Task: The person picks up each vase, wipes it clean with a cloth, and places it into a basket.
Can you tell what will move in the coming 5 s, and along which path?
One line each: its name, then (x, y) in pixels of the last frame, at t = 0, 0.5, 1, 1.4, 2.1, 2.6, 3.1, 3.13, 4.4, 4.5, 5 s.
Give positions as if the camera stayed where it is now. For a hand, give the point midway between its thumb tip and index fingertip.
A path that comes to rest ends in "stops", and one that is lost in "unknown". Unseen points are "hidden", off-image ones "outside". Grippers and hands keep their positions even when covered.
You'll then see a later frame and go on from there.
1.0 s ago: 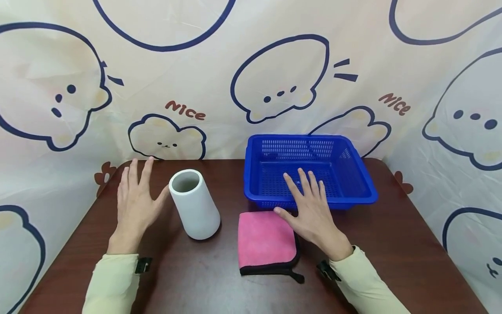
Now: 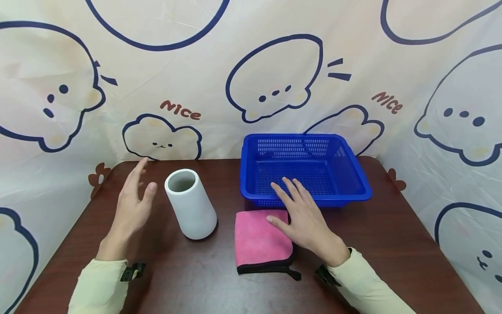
left hand: (147, 169) (153, 172) (165, 178) (172, 181) (180, 190) (182, 191) stops
right hand: (265, 200) (263, 210) (259, 221) (255, 231) (252, 235) (252, 237) (254, 239) stops

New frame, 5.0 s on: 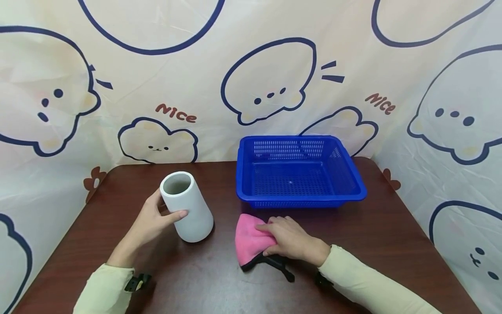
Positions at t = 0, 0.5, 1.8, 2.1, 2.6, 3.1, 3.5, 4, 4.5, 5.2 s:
pink cloth with black trim: (259, 240) (258, 239) (251, 233) (248, 232) (243, 229) (239, 224) (235, 219) (228, 212) (221, 205) (210, 202)
right hand: (253, 241) (255, 240) (248, 232) (246, 232) (241, 229) (238, 224) (235, 219) (229, 212) (222, 205) (212, 202)

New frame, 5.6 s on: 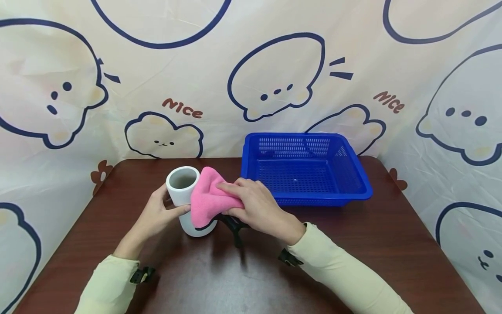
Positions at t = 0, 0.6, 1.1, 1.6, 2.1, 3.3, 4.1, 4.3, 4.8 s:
pink cloth with black trim: (213, 198) (213, 201) (213, 204) (214, 206) (214, 210) (216, 220) (217, 225) stops
right hand: (215, 199) (213, 202) (213, 205) (214, 207) (214, 211) (215, 221) (218, 228) stops

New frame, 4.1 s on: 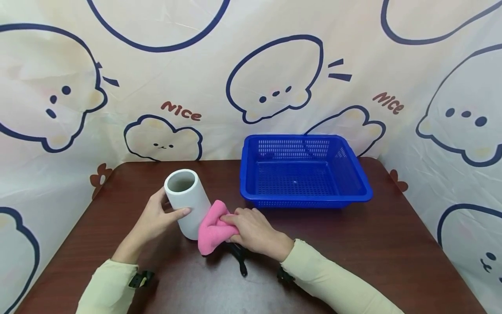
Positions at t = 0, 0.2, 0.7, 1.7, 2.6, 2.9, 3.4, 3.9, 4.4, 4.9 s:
pink cloth with black trim: (217, 228) (217, 229) (218, 231) (220, 236) (221, 236) (223, 236) (226, 233) (229, 228) (226, 223) (223, 215)
right hand: (217, 231) (217, 232) (218, 234) (221, 240) (222, 239) (223, 238) (226, 234) (229, 229) (228, 224) (224, 217)

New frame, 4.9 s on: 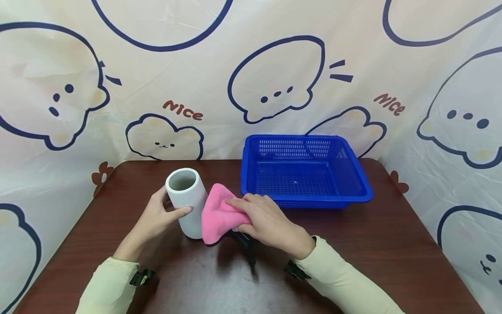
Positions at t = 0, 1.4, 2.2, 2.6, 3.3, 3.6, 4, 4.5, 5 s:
pink cloth with black trim: (224, 215) (211, 198) (210, 202) (209, 203) (211, 209) (212, 212) (214, 214) (215, 219) (217, 224)
right hand: (224, 216) (212, 200) (210, 203) (211, 205) (212, 211) (213, 214) (214, 218) (215, 222) (216, 227)

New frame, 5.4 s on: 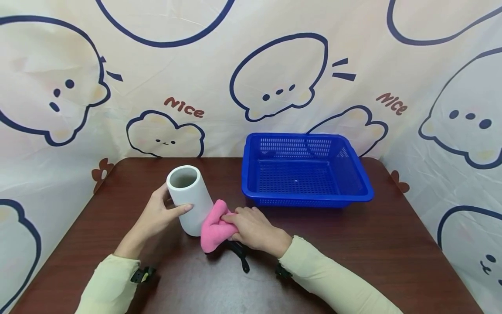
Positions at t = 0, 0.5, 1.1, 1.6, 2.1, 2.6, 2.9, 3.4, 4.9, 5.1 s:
pink cloth with black trim: (218, 227) (219, 230) (220, 233) (221, 233) (223, 234) (224, 233) (224, 232) (222, 227) (211, 205) (208, 203)
right hand: (219, 230) (220, 234) (220, 236) (221, 236) (222, 237) (224, 236) (224, 233) (222, 230) (213, 208) (210, 205)

